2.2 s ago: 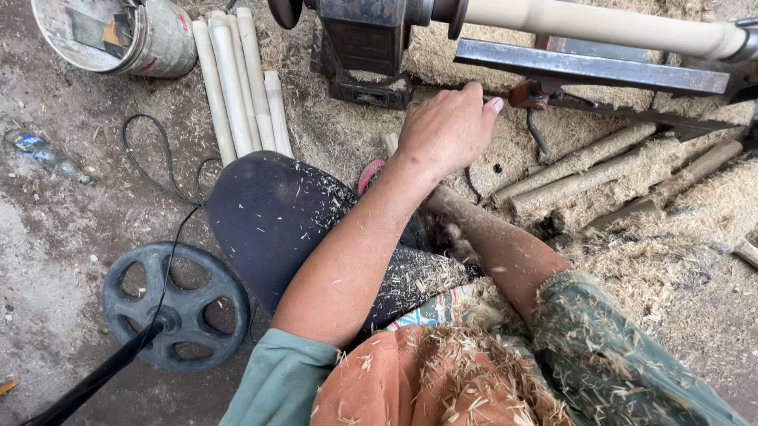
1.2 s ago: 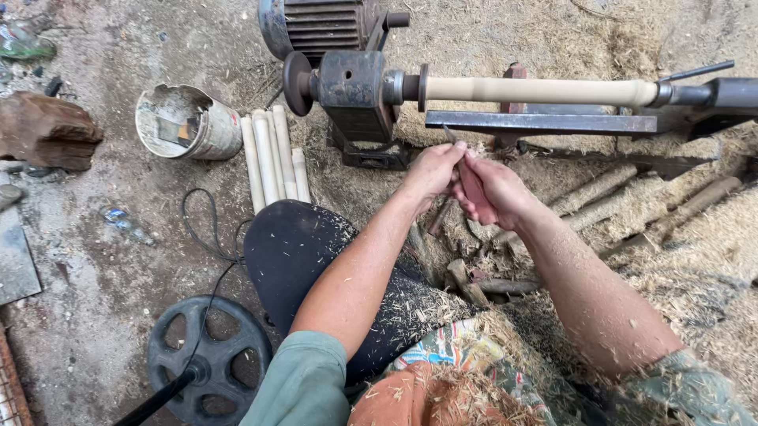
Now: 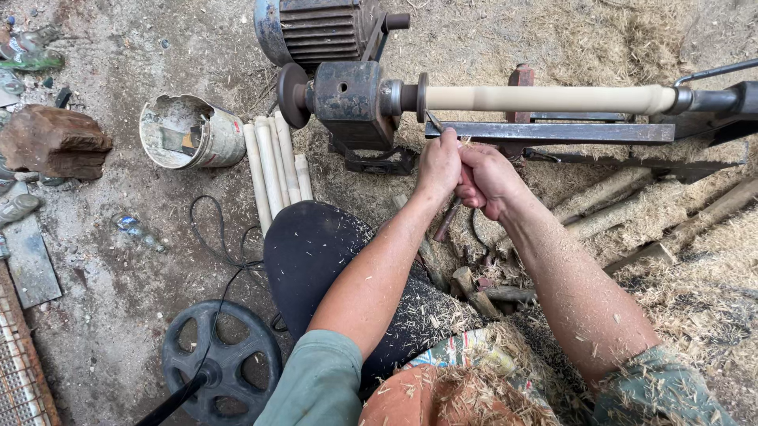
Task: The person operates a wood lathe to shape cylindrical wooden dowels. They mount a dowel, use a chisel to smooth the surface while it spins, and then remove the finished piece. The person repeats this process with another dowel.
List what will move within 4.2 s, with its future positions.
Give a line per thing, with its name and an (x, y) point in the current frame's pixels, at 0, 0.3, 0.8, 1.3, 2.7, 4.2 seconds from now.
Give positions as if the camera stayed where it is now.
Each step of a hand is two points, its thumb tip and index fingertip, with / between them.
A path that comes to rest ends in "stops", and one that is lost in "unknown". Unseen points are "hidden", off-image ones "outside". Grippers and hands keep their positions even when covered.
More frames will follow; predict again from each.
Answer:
pinkish sandpaper strip: hidden hidden hidden hidden (569, 265) (560, 125)
red-handled chisel: (456, 159) (455, 157) (513, 217) hidden hidden hidden
left hand: (449, 130)/(462, 163) (448, 131)/(465, 164) (496, 192)/(467, 224) (479, 198)/(462, 209) (574, 238)/(574, 205) (579, 54)/(583, 44)
right hand: (459, 145)/(453, 163) (459, 144)/(458, 169) (494, 200)/(500, 204) (497, 218)/(516, 224) (582, 306)/(575, 277) (571, 162)/(567, 162)

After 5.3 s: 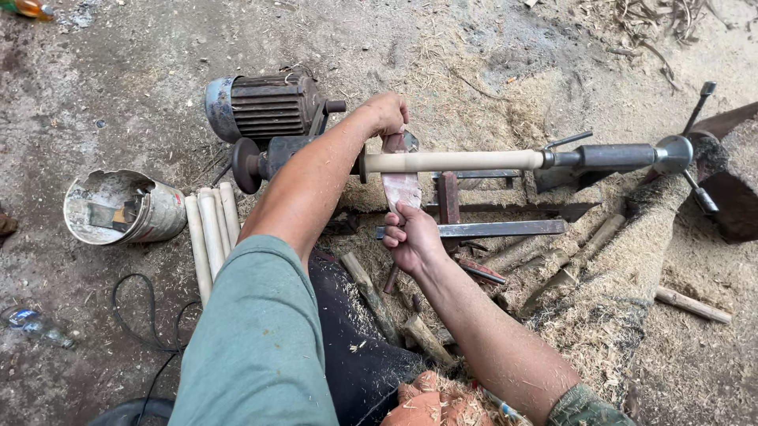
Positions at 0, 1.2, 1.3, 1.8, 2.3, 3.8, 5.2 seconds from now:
pinkish sandpaper strip: (400, 178) (484, 179) (499, 181) (520, 188) (494, 186) (517, 184) (525, 185)
left hand: (399, 131)/(405, 124) (466, 146)/(474, 131) (482, 146)/(490, 132) (509, 139)/(510, 141) (489, 142)/(491, 142) (512, 134)/(512, 139) (527, 135)/(523, 136)
right hand: (402, 204)/(398, 204) (492, 199)/(493, 205) (509, 200)/(510, 207) (537, 211)/(534, 211) (506, 212)/(504, 219) (536, 207)/(536, 215) (542, 206)/(540, 213)

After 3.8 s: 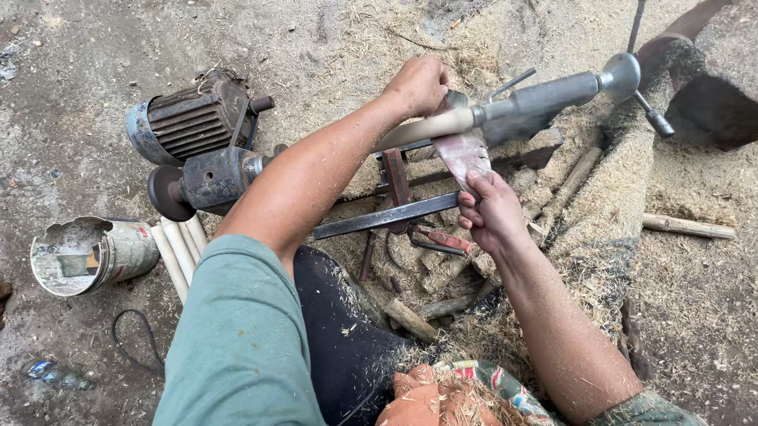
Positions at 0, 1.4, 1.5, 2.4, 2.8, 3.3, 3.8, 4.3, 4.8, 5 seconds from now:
smooth pale turned dowel: (403, 135) (403, 135) (403, 135) (365, 130) (342, 130) (343, 133) (349, 139) (335, 141) (343, 138) (343, 140)
pinkish sandpaper strip: (462, 144) (468, 146) (470, 146) (458, 280) stops
three-spoked tailstock handwheel: (621, 76) (621, 76) (621, 76) (623, 75) (577, 60) (592, 50) (587, 65) (574, 67) (600, 59) (582, 71)
left hand: (443, 90)/(445, 94) (453, 89)/(451, 90) (452, 91)/(452, 93) (348, 154)/(344, 144) (347, 141)/(337, 131) (359, 135)/(348, 118) (376, 143)/(364, 132) (432, 127)/(425, 104) (398, 135)/(390, 125) (410, 132)/(398, 120)
right hand: (474, 172)/(476, 181) (481, 169)/(481, 178) (485, 173)/(485, 180) (625, 129)/(643, 133) (582, 104)/(580, 135) outside (599, 69)/(584, 71) (572, 110)/(553, 120) (620, 76)/(598, 68) (597, 85)/(577, 80)

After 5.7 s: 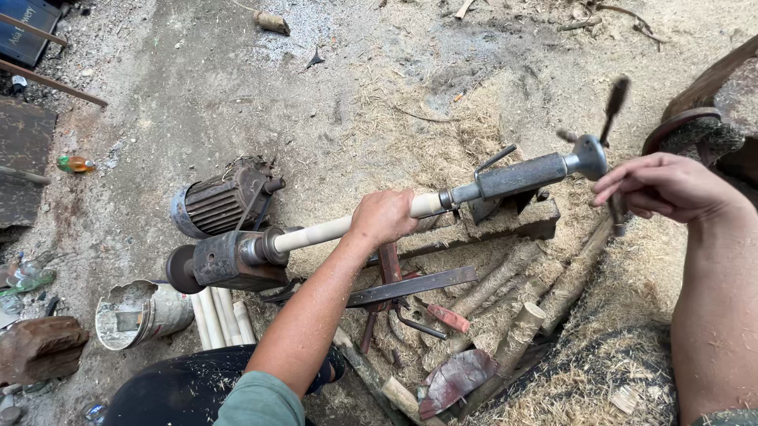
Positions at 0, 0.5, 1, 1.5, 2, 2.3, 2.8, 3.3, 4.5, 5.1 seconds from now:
smooth pale turned dowel: (359, 224) (355, 223) (360, 224) (360, 223) (345, 225) (340, 227) (345, 225) (340, 222) (359, 215) (320, 223)
three-spoked tailstock handwheel: (589, 157) (587, 155) (593, 157) (589, 156) (565, 158) (558, 157) (561, 158) (556, 150) (582, 141) (612, 157)
left hand: (412, 218)/(408, 208) (414, 219)/(410, 210) (400, 224)/(397, 212) (380, 231)/(373, 216) (398, 227)/(390, 213) (406, 228)/(395, 210) (407, 222)/(396, 206) (385, 223)/(379, 215) (344, 233)/(345, 222) (322, 224)/(345, 231)
right hand: (627, 178)/(606, 191) (628, 167)/(605, 178) (636, 151)/(620, 145) (625, 168)/(599, 176) (604, 146)/(578, 140) (571, 172)/(551, 178) (593, 188)/(576, 197) (588, 177)/(568, 190) (598, 162)/(590, 179) (611, 239)/(593, 226)

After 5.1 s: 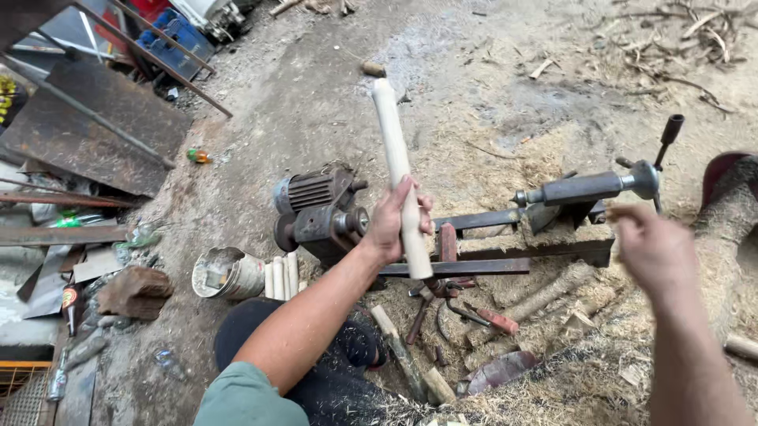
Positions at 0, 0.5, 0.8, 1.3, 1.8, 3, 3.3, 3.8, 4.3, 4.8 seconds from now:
smooth pale turned dowel: (402, 178) (376, 267) (342, 304) (309, 311) (291, 303) hidden hidden hidden hidden hidden
rough wooden stick with a knot: hidden hidden hidden hidden hidden (460, 295) (476, 346) (447, 301) (441, 251) (441, 233)
left hand: (405, 176)/(417, 189) (354, 274)/(386, 267) (328, 285)/(352, 277) (290, 299)/(316, 285) (298, 313)/(280, 303) (462, 317)/(453, 320) (445, 385)/(442, 392) (380, 298)/(376, 284) (420, 238)/(424, 238) (413, 215)/(418, 222)
right hand: (627, 224)/(614, 218) (388, 334)/(405, 309) (348, 375)/(354, 350) outside/(378, 414) outside (512, 324)/(520, 326) (536, 298)/(540, 302) (556, 294)/(538, 294) (592, 289)/(570, 272) (560, 293)/(548, 289)

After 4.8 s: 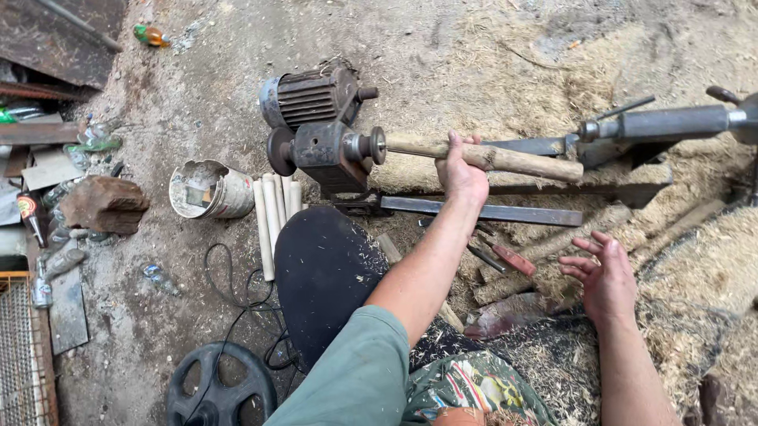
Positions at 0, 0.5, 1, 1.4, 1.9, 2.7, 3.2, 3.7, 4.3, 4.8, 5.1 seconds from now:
rough wooden stick with a knot: (480, 156) (477, 148) (478, 153) (466, 147) (475, 152) (471, 141) (476, 150) (482, 154) (476, 146) (463, 144) (463, 144)
left hand: (450, 131)/(452, 140) (445, 136)/(453, 134) (450, 133)/(456, 131) (454, 132)/(443, 125) (451, 128)/(474, 117) (448, 132)/(460, 120) (452, 136)/(473, 132) (481, 141)/(483, 145) (470, 136)/(464, 137) (459, 135)/(460, 137) (452, 133)/(457, 135)
right hand: (615, 240)/(595, 230) (593, 240)/(578, 234) (592, 240)/(576, 233) (593, 240)/(578, 235) (591, 241)/(575, 237) (588, 242)/(574, 237) (589, 241)/(575, 236) (587, 245)/(572, 240) (586, 245)/(572, 241) (735, 198)/(691, 197) (736, 137)/(684, 138)

